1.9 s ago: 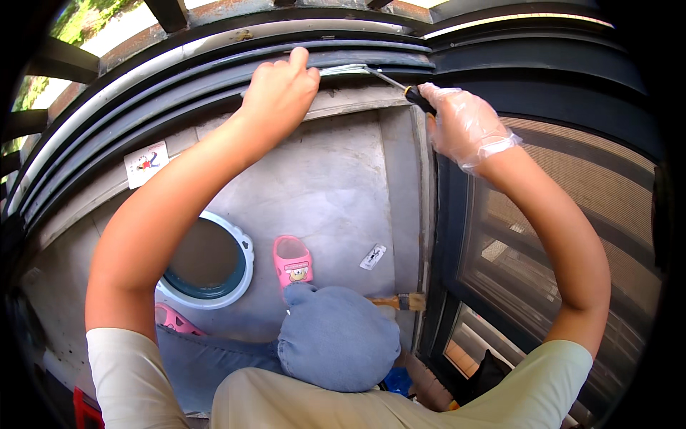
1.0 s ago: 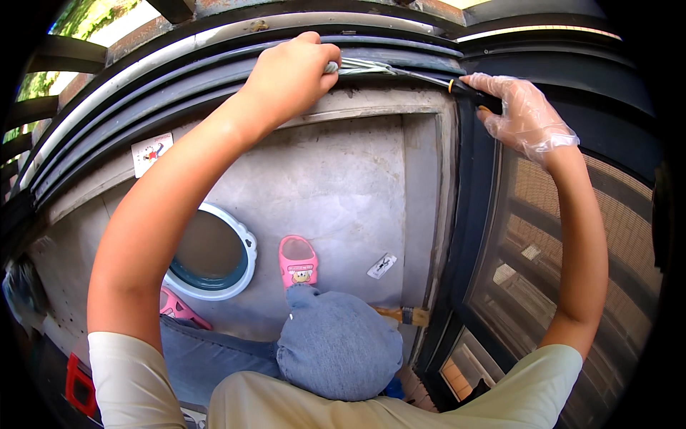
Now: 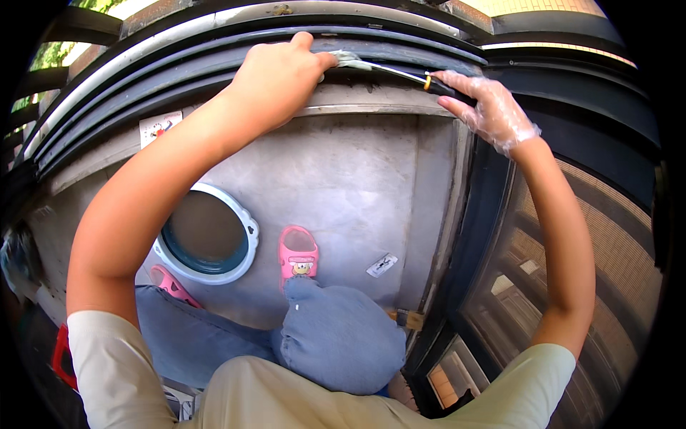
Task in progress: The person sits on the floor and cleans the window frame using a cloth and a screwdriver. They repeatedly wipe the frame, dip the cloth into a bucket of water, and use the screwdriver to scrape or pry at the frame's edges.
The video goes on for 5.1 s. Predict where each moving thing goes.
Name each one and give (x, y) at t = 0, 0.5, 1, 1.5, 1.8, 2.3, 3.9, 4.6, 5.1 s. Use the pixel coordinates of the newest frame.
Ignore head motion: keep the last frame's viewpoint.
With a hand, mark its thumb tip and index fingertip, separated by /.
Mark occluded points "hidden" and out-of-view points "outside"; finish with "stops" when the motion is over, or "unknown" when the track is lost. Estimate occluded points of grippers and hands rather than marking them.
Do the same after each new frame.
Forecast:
gray-green cloth: (347, 60) (340, 62) (343, 62) (346, 61) (341, 60) (346, 63) (156, 96) (85, 144) (74, 149)
black and yellow screwdriver: (428, 83) (452, 77) (444, 72) (444, 69) (440, 77) (434, 97) (209, 101) (119, 132) (84, 153)
left hand: (297, 78)/(329, 58) (300, 96)/(344, 70) (315, 86)/(342, 62) (313, 88)/(341, 61) (307, 92)/(336, 61) (307, 95)/(330, 66) (143, 136)/(147, 101) (86, 164)/(80, 141) (74, 169)/(69, 150)
right hand: (450, 103)/(446, 75) (464, 97)/(461, 71) (460, 91)/(458, 64) (468, 87)/(457, 56) (459, 95)/(457, 68) (443, 112)/(452, 92) (219, 119)/(225, 90) (121, 148)/(129, 125) (85, 168)/(89, 146)

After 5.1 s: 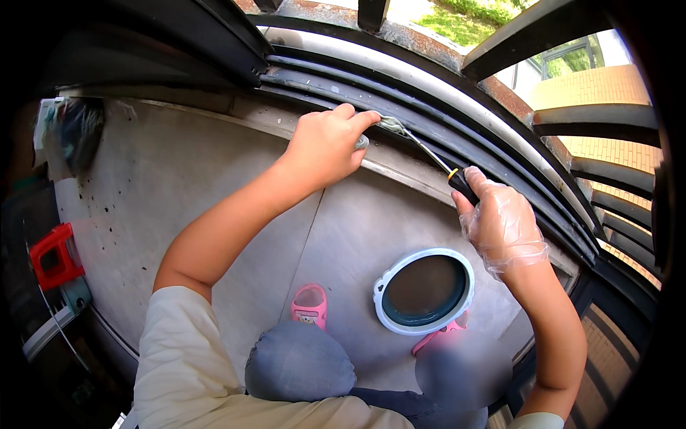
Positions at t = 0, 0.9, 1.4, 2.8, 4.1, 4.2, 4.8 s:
gray-green cloth: (384, 125) (276, 112) (278, 111) (311, 101) (416, 44) (434, 2) outside
black and yellow screwdriver: (453, 174) (340, 119) (325, 112) (339, 108) (480, 224) (499, 257) (502, 337)
left hand: (354, 141)/(374, 118) (277, 120)/(275, 106) (291, 116)/(284, 114) (302, 86)/(303, 96) (428, 42)/(408, 39) (453, 11)/(430, 2) (404, 1)/outside
right hand: (458, 196)/(470, 179) (349, 137)/(367, 131) (339, 127)/(363, 122) (346, 125)/(366, 115) (479, 247)/(471, 236) (498, 280)/(490, 268) (503, 352)/(499, 338)

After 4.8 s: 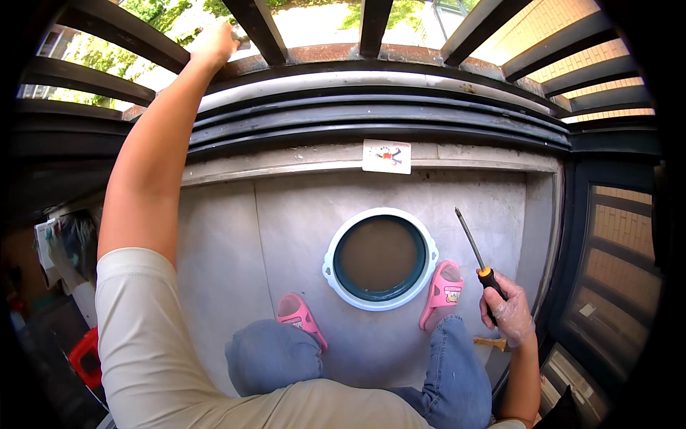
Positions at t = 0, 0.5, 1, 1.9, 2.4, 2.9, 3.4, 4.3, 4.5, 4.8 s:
gray-green cloth: (236, 36) (354, 261) (386, 253) (371, 265) (376, 258) (375, 264) (367, 265) (379, 259) (385, 255) (394, 270)
black and yellow screwdriver: (485, 272) (495, 285) (490, 285) (498, 265) stops
left hand: (233, 39)/(227, 38) (347, 262)/(346, 253) (377, 259)/(381, 246) (366, 245)/(365, 243) (369, 239)/(372, 237) (362, 262)/(348, 255) (370, 266)/(362, 263) (384, 277)/(376, 267) (375, 270)/(367, 256) (392, 274)/(397, 260)
right hand: (483, 289)/(476, 275) (491, 298)/(481, 279) (480, 292)/(491, 286) (377, 248)/(378, 241) (362, 243)/(372, 243) (374, 246)/(375, 243) (379, 264)/(379, 258) (381, 251)/(367, 261) (383, 270)/(377, 266) (395, 283)/(389, 282)

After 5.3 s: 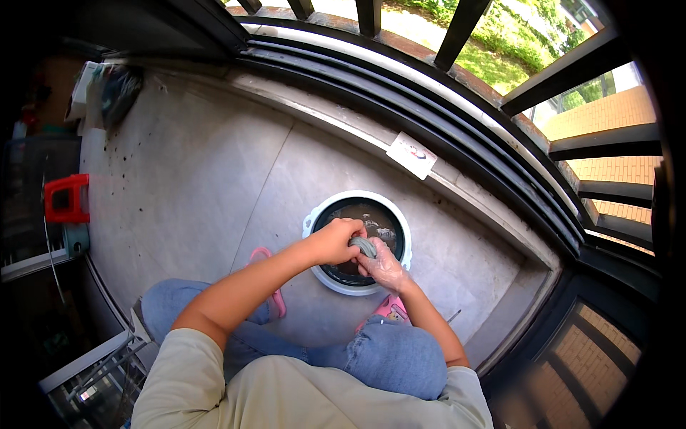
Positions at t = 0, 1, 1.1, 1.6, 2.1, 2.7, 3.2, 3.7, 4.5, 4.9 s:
gray-green cloth: (363, 247) (363, 257) (368, 252) hidden hidden (340, 225) (353, 217) (417, 233) (497, 265) (490, 263)
black and yellow screwdriver: (453, 316) (453, 316) (453, 316) (453, 316) (453, 316) (453, 316) (453, 316) (468, 308) (549, 270) (560, 288)
left hand: (356, 248)/(360, 238) (369, 247)/(395, 240) (365, 242)/(390, 236) (361, 218)/(366, 221) (340, 217)/(346, 217) (348, 211)/(349, 205) (362, 200)/(365, 212) (422, 233)/(412, 237) (494, 259)/(492, 238) (509, 264)/(500, 259)
right hand: (357, 257)/(359, 244) (363, 254)/(349, 267) (359, 246)/(356, 266) (329, 257)/(343, 258) (327, 251)/(329, 255) (354, 257)/(349, 242) (436, 326)/(443, 331) (444, 314)/(450, 312) (523, 278)/(529, 269) (538, 290)/(544, 281)

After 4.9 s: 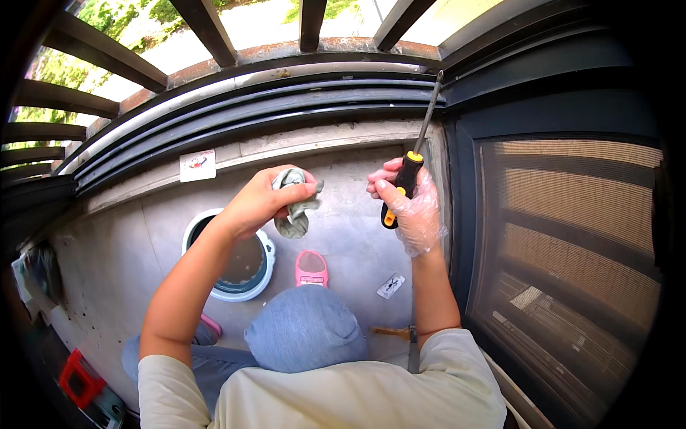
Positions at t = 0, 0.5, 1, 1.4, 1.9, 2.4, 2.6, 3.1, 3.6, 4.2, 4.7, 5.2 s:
gray-green cloth: (294, 202) (248, 169) (296, 204) (287, 207) (305, 194) (376, 218) (368, 224) (380, 228) (368, 229) (360, 236) (354, 243) (349, 247)
black and yellow screwdriver: (414, 159) (385, 200) (313, 206) (336, 216) (331, 191) (397, 210) (426, 206) (433, 174) (426, 165) (423, 171) (414, 198) (358, 243)
left hand: (314, 187)/(308, 188) (260, 167)/(259, 157) (317, 208)/(320, 183) (291, 157)/(301, 155) (276, 190)/(292, 184) (174, 33)/(173, 34) (187, 12)/(185, 12) (206, 3)/(201, 0) (199, 4)/(188, 2) (204, 11)/(195, 6) outside (152, 109)/(202, 83)
right hand: (379, 183)/(385, 167) (380, 198)/(390, 184) (361, 199)/(372, 182) (344, 210)/(377, 175) (321, 195)/(343, 181) (374, 220)/(392, 206) (385, 228)/(403, 216) (383, 233)/(397, 224) (376, 236)/(392, 227) (368, 244)/(384, 231) (372, 248)/(386, 235) (362, 250)/(380, 232)

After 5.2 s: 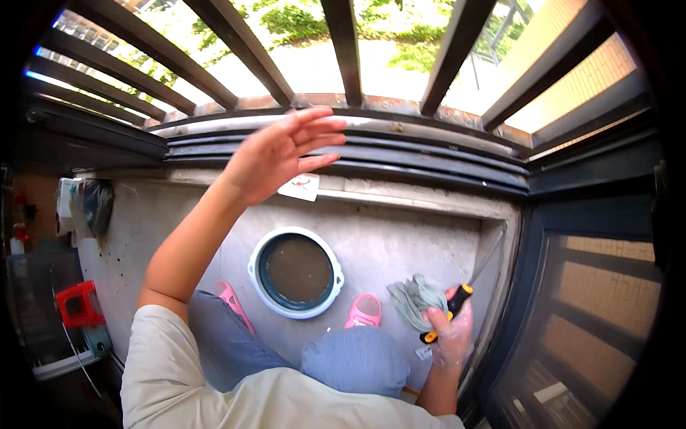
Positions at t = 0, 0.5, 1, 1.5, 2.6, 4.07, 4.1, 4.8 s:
gray-green cloth: (417, 300) (407, 271) (453, 276) (466, 271) (450, 234) (519, 177) stops
black and yellow screwdriver: (466, 290) (472, 276) (521, 273) (524, 287) (531, 250) (522, 215) (522, 215) (537, 204)
left hand: (294, 124)/(338, 118) (392, 266)/(399, 251) (449, 279)/(464, 264) (455, 267)/(467, 249) (424, 238)/(413, 238) (512, 174)/(515, 172) stops
right hand: (427, 305)/(447, 294) (429, 294)/(449, 283) (464, 289)/(490, 277) (459, 286)/(490, 283) (499, 237)/(513, 242) (500, 241)/(514, 222) (498, 244)/(512, 223) (527, 221)/(542, 212)

